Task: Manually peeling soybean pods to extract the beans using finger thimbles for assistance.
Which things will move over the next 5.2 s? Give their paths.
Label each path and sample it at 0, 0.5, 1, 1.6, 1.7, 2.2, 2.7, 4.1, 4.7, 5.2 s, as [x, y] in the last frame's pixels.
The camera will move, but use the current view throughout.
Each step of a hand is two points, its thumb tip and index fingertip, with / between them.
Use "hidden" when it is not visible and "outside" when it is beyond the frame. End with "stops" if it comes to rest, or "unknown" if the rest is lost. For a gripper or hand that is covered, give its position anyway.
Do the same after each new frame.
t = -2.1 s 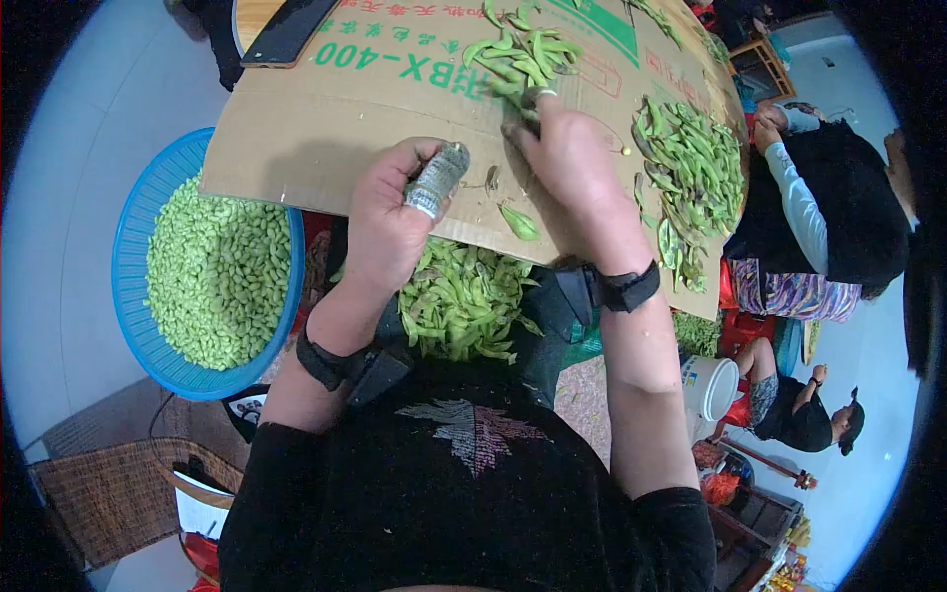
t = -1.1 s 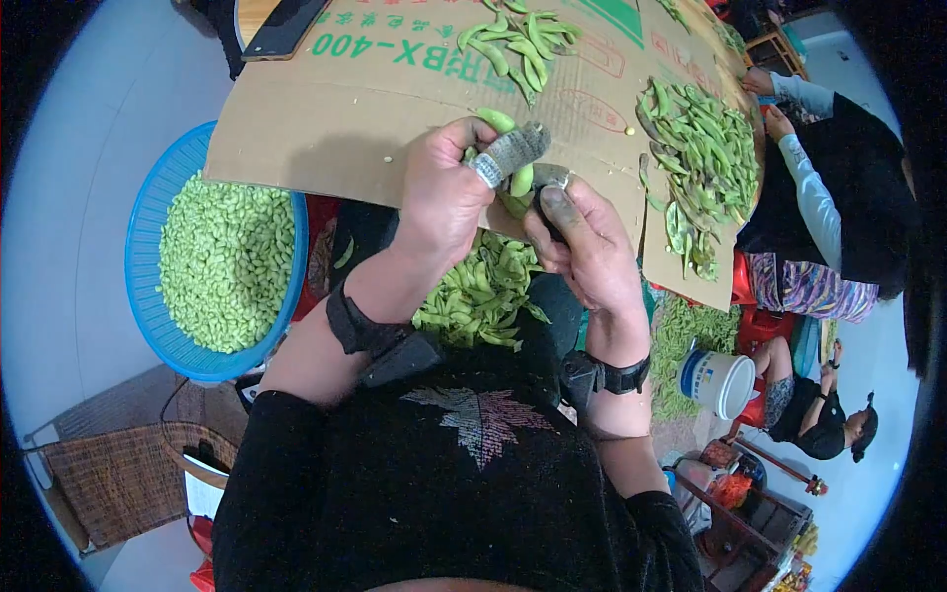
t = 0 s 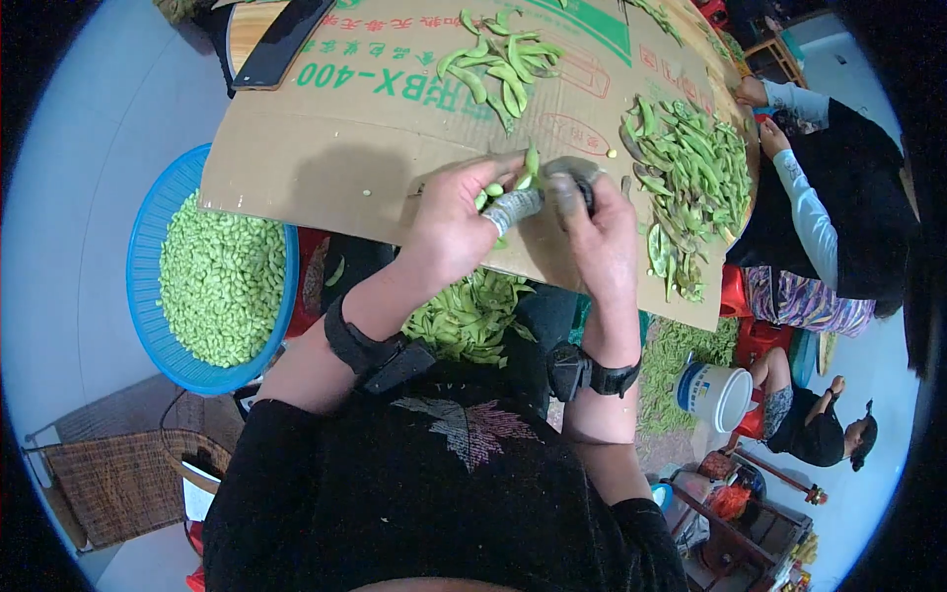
green soybean pod: [528, 169] [537, 175] [496, 159] [562, 196] [530, 216] [489, 235] hidden hidden hidden hidden
green soybean pod: hidden hidden hidden hidden hidden hidden [459, 227] [453, 190] [448, 187] [472, 160]
handful of shelled soybeans: [488, 194] [517, 218] hidden hidden hidden hidden hidden hidden hidden hidden
left hand: [521, 198]/[534, 160] [527, 191]/[547, 170] [503, 183]/[520, 173] [501, 199]/[518, 181] [512, 191]/[527, 169] [485, 190]/[499, 174] [189, 197]/[194, 176] [470, 206]/[466, 202] [463, 203]/[465, 196] [459, 197]/[467, 157]
right hand: [552, 185]/[548, 179] [547, 187]/[553, 177] [600, 167]/[588, 166] [577, 173]/[582, 174] [549, 198]/[563, 194] [503, 219]/[528, 229] [521, 111]/[523, 101] [492, 207]/[465, 202] [499, 223]/[474, 231] [502, 194]/[488, 213]

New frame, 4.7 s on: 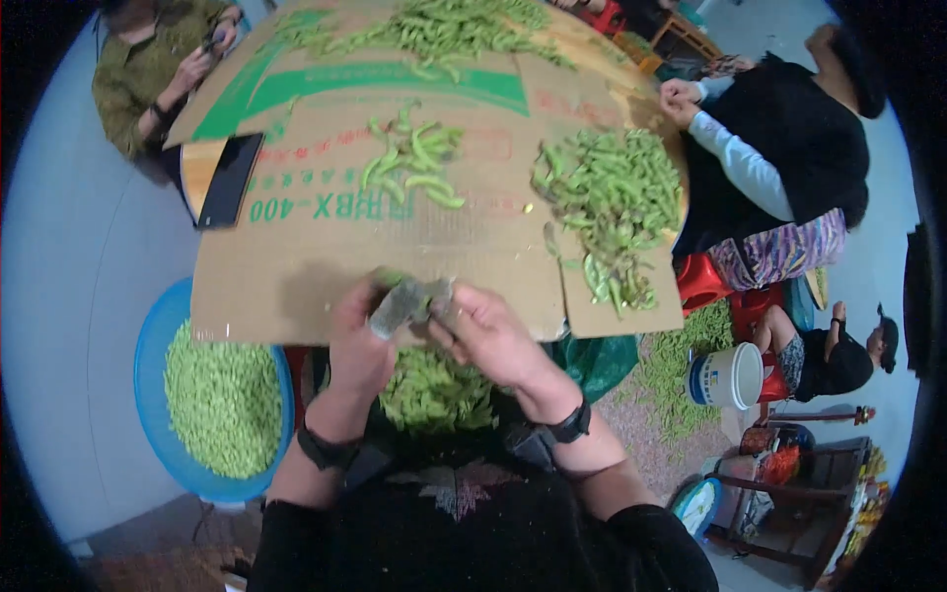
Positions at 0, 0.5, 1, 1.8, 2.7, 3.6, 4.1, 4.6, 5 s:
green soybean pod: [397, 281] [411, 251] [442, 283] [468, 347] hidden hidden hidden hidden hidden
green soybean pod: [444, 198] [444, 198] [444, 198] [444, 198] [419, 273] [411, 283] hidden hidden hidden
green soybean pod: [429, 182] [429, 182] [429, 182] [429, 182] [429, 182] [429, 182] [414, 212] [410, 269] [417, 296]
left hand: [405, 295]/[405, 288] [402, 290]/[400, 255] [415, 316]/[417, 260] [393, 305]/[408, 294] [409, 284]/[414, 277] [404, 295]/[410, 278] [416, 313]/[421, 275] [414, 278]/[418, 261] [393, 276]/[399, 260]
right hand: [440, 303]/[421, 316] [438, 277]/[432, 296] [441, 242]/[450, 241] [455, 327]/[458, 328] [446, 291]/[440, 316] [436, 280]/[428, 297] [449, 214]/[460, 209] [429, 283]/[429, 277] [441, 289]/[434, 316]

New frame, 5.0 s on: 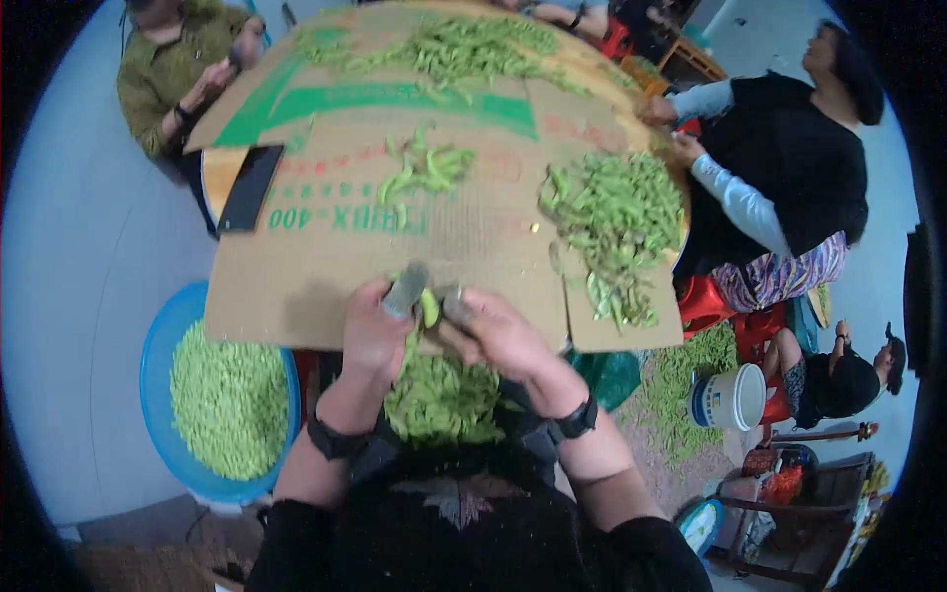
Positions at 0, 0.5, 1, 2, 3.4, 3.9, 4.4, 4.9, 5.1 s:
green soybean pod: [428, 306] [437, 312] [445, 278] [421, 239] [396, 331] [396, 331] hidden hidden hidden
green soybean pod: [400, 215] [400, 215] [400, 215] [400, 215] [400, 215] [396, 236] [408, 278] [426, 294] [428, 261]
left hand: [405, 287]/[411, 273] [424, 293]/[443, 300] [438, 280]/[441, 252] [418, 261]/[422, 232] [372, 278]/[367, 257] [389, 262]/[392, 247] [410, 268]/[415, 266] [424, 280]/[437, 278] [435, 276]/[441, 269]
right hand: [451, 300]/[443, 325] [462, 310]/[448, 317] [469, 276]/[469, 286] [437, 267]/[438, 275] [443, 257]/[448, 247] [427, 248]/[443, 237] [449, 284]/[436, 307] [447, 296]/[437, 311] [456, 288]/[454, 298]

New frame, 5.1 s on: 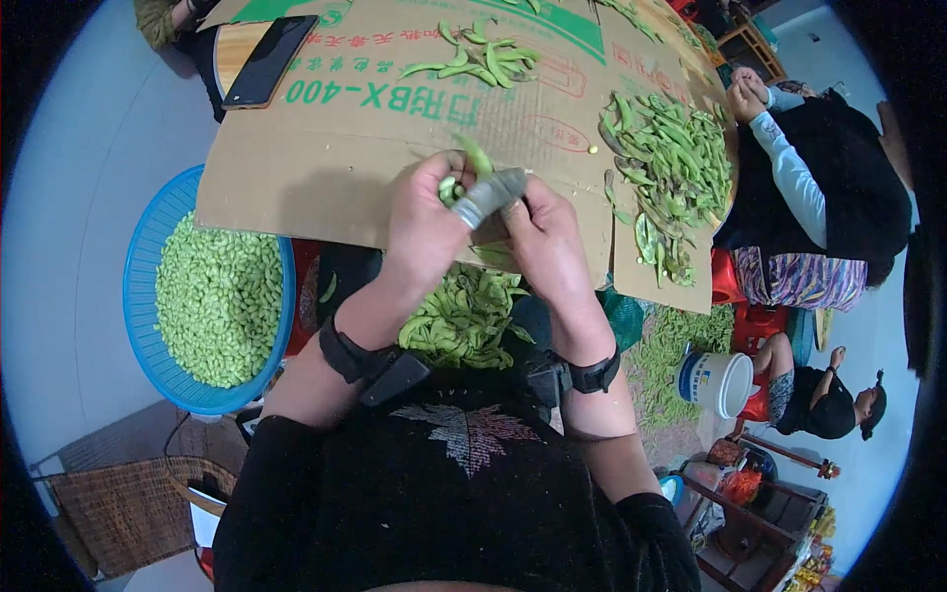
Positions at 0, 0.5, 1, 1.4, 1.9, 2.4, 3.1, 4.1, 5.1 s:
green soybean pod: [478, 160] [458, 173] [510, 192] [520, 178] [512, 167] hidden hidden hidden hidden
green soybean pod: hidden hidden hidden hidden hidden [516, 72] [491, 192] [486, 209] [491, 157]
handful of shelled soybeans: [450, 189] [440, 195] [472, 223] [469, 203] [450, 208] [432, 214] hidden hidden [480, 190]
left hand: [479, 179]/[486, 173] [468, 202]/[466, 164] [494, 223]/[491, 163] [494, 215]/[507, 164] [478, 211]/[480, 184] [435, 200]/[454, 169] [474, 172]/[483, 163] [479, 183]/[480, 176] [474, 162]/[488, 141]
right hand: [499, 198]/[495, 209] [488, 205]/[498, 207] [502, 196]/[499, 192] [517, 189]/[512, 191] [540, 178]/[540, 176] [516, 92]/[525, 88] [502, 210]/[511, 210] [505, 210]/[500, 217] [509, 162]/[515, 172]

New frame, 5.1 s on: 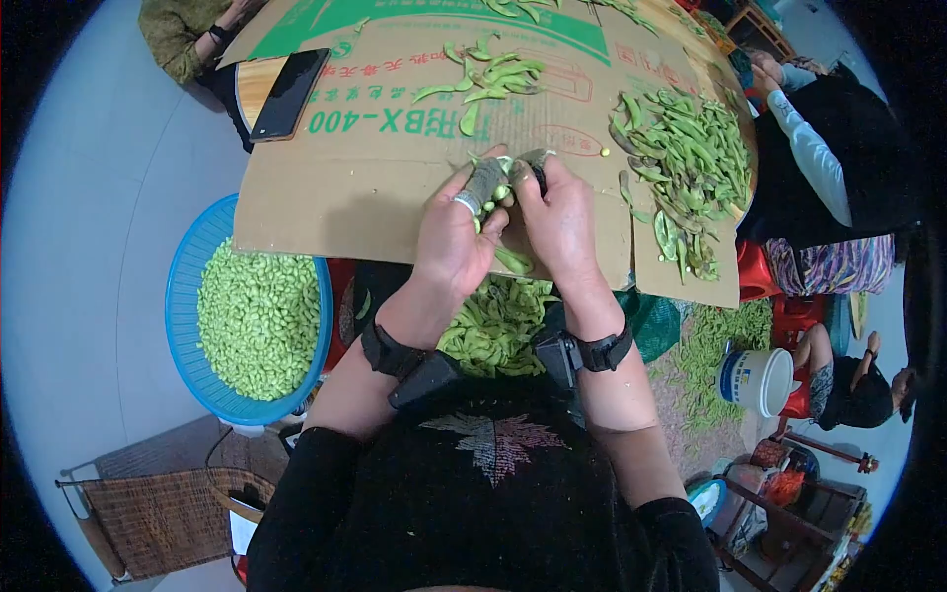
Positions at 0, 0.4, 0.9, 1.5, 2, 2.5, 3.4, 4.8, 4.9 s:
green soybean pod: [503, 167] [479, 165] [485, 169] hidden hidden hidden hidden hidden hidden
green soybean pod: [469, 118] [469, 118] [469, 118] [463, 140] [475, 199] [487, 188] [485, 211] hidden hidden
green soybean pod: hidden hidden hidden hidden hidden hidden [507, 78] [502, 203] [502, 207]
handful of shelled soybeans: [496, 200] [462, 215] [456, 233] [426, 211] [437, 202] hidden hidden [463, 232] [463, 228]
left hand: [487, 173]/[500, 152] [462, 183]/[471, 167] [457, 197]/[479, 187] [428, 187]/[441, 158] [465, 199]/[464, 189] [495, 205]/[499, 191] [462, 214]/[471, 193] [482, 194]/[501, 186] [483, 195]/[497, 187]
right hand: [521, 170]/[528, 179] [583, 155]/[577, 158] [504, 139]/[509, 143] [479, 152]/[495, 147] [514, 206]/[506, 235] [518, 215]/[512, 228] [500, 106]/[513, 100] [525, 209]/[509, 222] [529, 214]/[511, 229]

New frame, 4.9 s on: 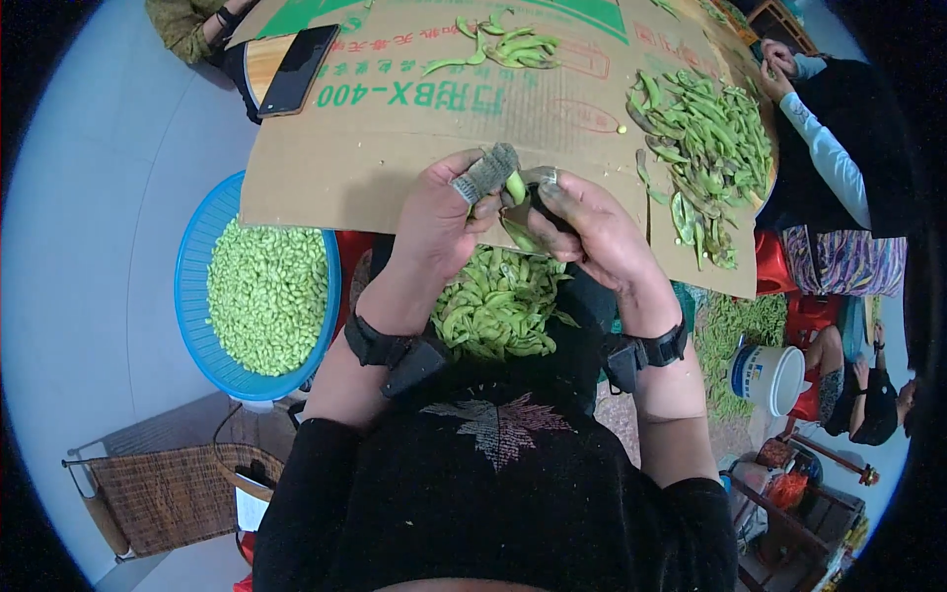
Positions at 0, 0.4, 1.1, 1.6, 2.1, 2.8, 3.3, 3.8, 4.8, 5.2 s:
green soybean pod: [513, 182] [510, 178] [510, 160] [533, 239] hidden hidden hidden hidden hidden hidden
green soybean pod: [445, 64] [445, 64] [445, 64] [445, 64] [445, 64] [461, 91] [481, 185] [495, 204] [525, 217] [528, 214]
handful of shelled soybeans: [473, 202] [474, 187] [479, 195] [419, 187] [360, 182] hidden hidden hidden hidden hidden
left hand: [494, 168]/[509, 161] [508, 179]/[514, 174] [510, 215]/[521, 160] [516, 223]/[548, 172] [351, 177]/[348, 155] [274, 207]/[267, 181] [469, 176]/[470, 159] [481, 186]/[483, 187] [510, 235]/[533, 186] [490, 207]/[501, 184]
right hand: [542, 190]/[523, 204] [534, 202]/[521, 220] [542, 190]/[539, 196] [548, 173]/[539, 168] [515, 238]/[496, 229] [479, 92]/[486, 104] [521, 191]/[497, 215] [518, 203]/[505, 226] [537, 192]/[535, 171] [535, 169]/[528, 163]

